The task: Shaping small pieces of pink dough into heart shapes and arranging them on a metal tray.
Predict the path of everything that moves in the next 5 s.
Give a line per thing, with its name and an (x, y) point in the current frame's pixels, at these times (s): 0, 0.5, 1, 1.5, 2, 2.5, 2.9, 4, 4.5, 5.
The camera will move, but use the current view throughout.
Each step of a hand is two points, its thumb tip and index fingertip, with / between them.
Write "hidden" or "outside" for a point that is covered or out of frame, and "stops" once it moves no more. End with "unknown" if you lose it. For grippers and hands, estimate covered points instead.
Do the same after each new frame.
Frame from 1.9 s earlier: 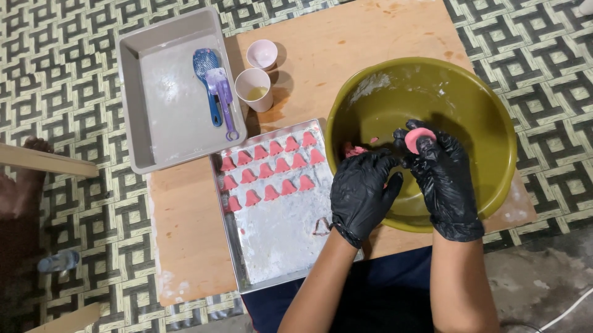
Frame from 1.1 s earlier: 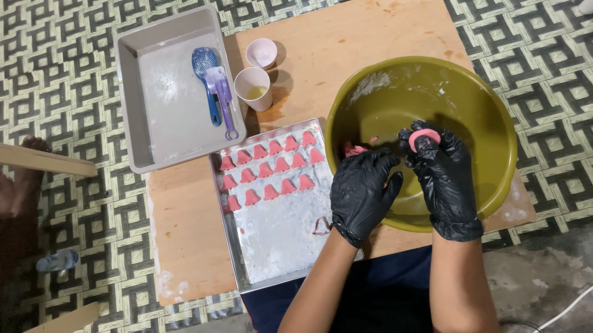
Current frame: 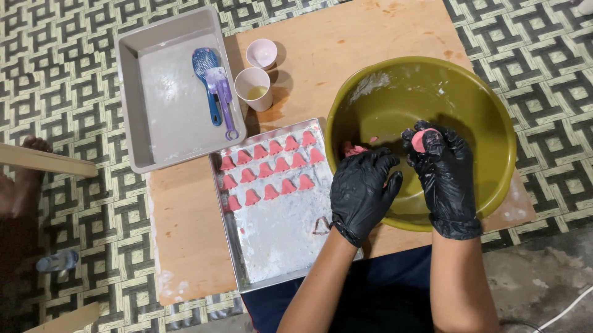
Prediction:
bell-shaped metal cookie cutter: (322, 226) (322, 226) (322, 226) (322, 226) (322, 226) (322, 226) (322, 226) (318, 219) (355, 195) (414, 156)
left hand: (399, 171)/(396, 158) (399, 171)/(395, 156) (399, 171)/(396, 158) (399, 170)/(395, 158) (400, 173)/(395, 158) (399, 172)/(395, 158) (400, 172)/(395, 158) (327, 230)/(315, 210) (325, 223)/(310, 204) (423, 164)/(408, 128)
right hand: (423, 136)/(425, 126) (425, 136)/(426, 124) (429, 135)/(427, 122) (434, 135)/(429, 121) (440, 135)/(432, 119) (445, 134)/(434, 116) (449, 133)/(435, 114) (446, 153)/(427, 130) (447, 151)/(424, 131) (465, 141)/(426, 123)

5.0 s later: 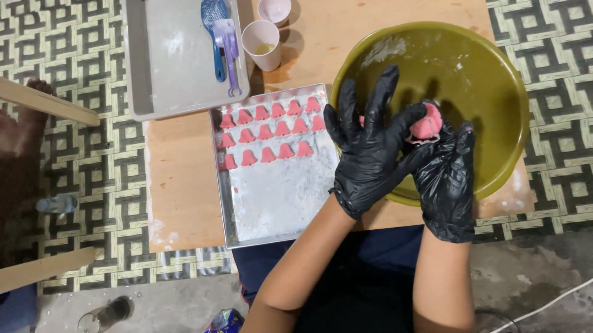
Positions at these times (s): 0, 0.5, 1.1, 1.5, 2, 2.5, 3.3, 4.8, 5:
pink dough piece: (426, 122) (425, 120) (427, 121) (426, 122) (428, 121) (429, 120) (428, 121) (403, 117) (404, 117)
bell-shaped metal cookie cutter: (423, 131) (425, 121) (427, 122) (426, 122) (427, 121) (427, 120) (426, 121) (400, 117) (401, 118)
left hand: (432, 143)/(422, 103) (430, 135)/(419, 98) (427, 135)/(420, 103) (429, 139)/(421, 105) (429, 139)/(424, 105) (431, 138)/(427, 104) (428, 141)/(424, 105) (404, 132)/(395, 99) (406, 135)/(398, 101)
right hand: (480, 123)/(442, 102) (470, 124)/(439, 105) (462, 128)/(436, 110) (456, 124)/(434, 108) (449, 123)/(432, 108) (442, 126)/(429, 112) (432, 133)/(427, 120) (415, 130)/(419, 116) (417, 133)/(425, 118)

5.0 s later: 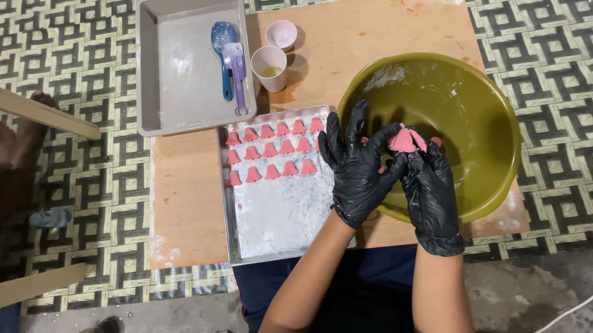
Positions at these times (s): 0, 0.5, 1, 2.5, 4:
pink dough piece: (403, 141) (398, 141) (388, 139) (398, 142) (390, 138)
bell-shaped metal cookie cutter: (403, 142) (398, 142) (388, 140) (398, 143) (390, 139)
left hand: (407, 158)/(399, 126) (413, 159)/(392, 121) (395, 155)/(379, 124) (400, 152)/(394, 124) (399, 150)/(388, 116)
right hand: (415, 156)/(423, 142) (408, 149)/(410, 134) (401, 152)/(404, 135) (409, 147)/(412, 136) (407, 151)/(414, 139)

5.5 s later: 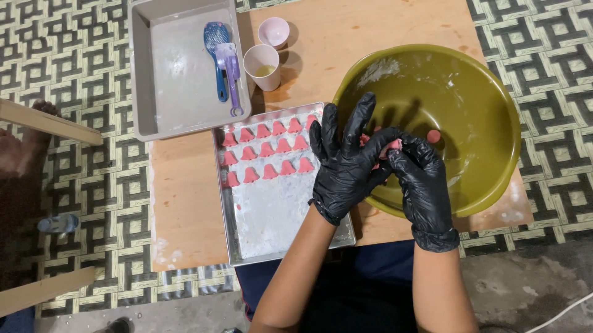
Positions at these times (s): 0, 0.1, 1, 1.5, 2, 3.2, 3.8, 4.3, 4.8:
pink dough piece: (394, 145) (394, 144) (397, 144) (393, 148) (389, 141) (394, 140) (393, 141) (389, 142) (298, 131)
bell-shaped metal cookie cutter: (390, 149) (390, 149) (392, 147) (392, 150) hidden hidden (330, 220) stops
left hand: (397, 159)/(397, 127) (396, 159)/(398, 130) (396, 157)/(398, 130) (395, 158)/(399, 129) (322, 202)/(311, 179) (390, 160)/(385, 117) (396, 134)/(398, 112) (392, 140)/(395, 112) (305, 146)/(303, 124)
right hand: (388, 148)/(395, 135) (387, 149)/(394, 135) (388, 149)/(396, 135) (424, 141)/(395, 133) (401, 148)/(400, 131) (397, 149)/(406, 129) (396, 151)/(417, 123) (395, 150)/(415, 124) (401, 154)/(413, 126)

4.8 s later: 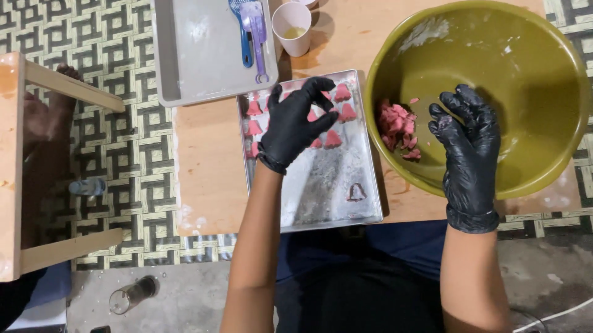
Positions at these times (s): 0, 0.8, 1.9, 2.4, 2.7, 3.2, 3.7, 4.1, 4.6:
pink dough piece: (327, 96) (348, 133) (352, 139) stops
pink dough piece: (487, 107) (487, 107) (487, 107) (487, 107) (501, 95) (535, 67) (450, 125) (454, 123) (451, 119)
left hand: (333, 114)/(332, 88) (353, 134)/(353, 115) (345, 131)/(351, 110) (247, 186)/(229, 166) (270, 196)/(255, 174) (271, 198)/(261, 176) (393, 218)/(408, 186) (403, 210)/(416, 179) (401, 209)/(418, 177)
right hand: (444, 125)/(462, 92) (439, 123)/(453, 94) (439, 123)/(452, 95) (492, 95)/(497, 66) (467, 123)/(472, 113) (557, 73)/(535, 45) (453, 136)/(454, 111) (456, 132)/(456, 112) (464, 125)/(457, 107)

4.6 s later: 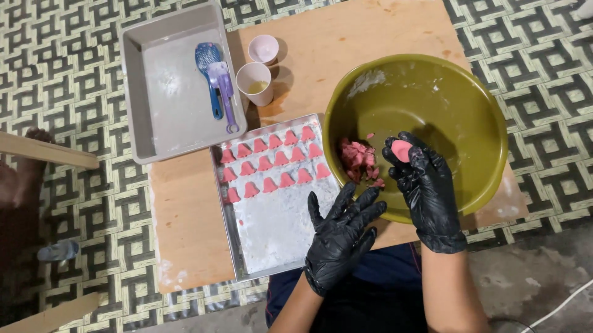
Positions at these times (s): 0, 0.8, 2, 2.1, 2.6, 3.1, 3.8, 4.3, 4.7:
pink dough piece: (402, 150) (409, 151) (408, 148) (408, 141) (426, 156) (411, 145) (405, 151) (410, 152) (417, 164)
right hand: (414, 154)/(406, 138) (422, 154)/(411, 139) (422, 155)/(411, 137) (429, 154)/(413, 131) (427, 163)/(427, 140) (403, 164)/(411, 130) (420, 156)/(415, 142) (422, 154)/(413, 144) (427, 157)/(421, 138)

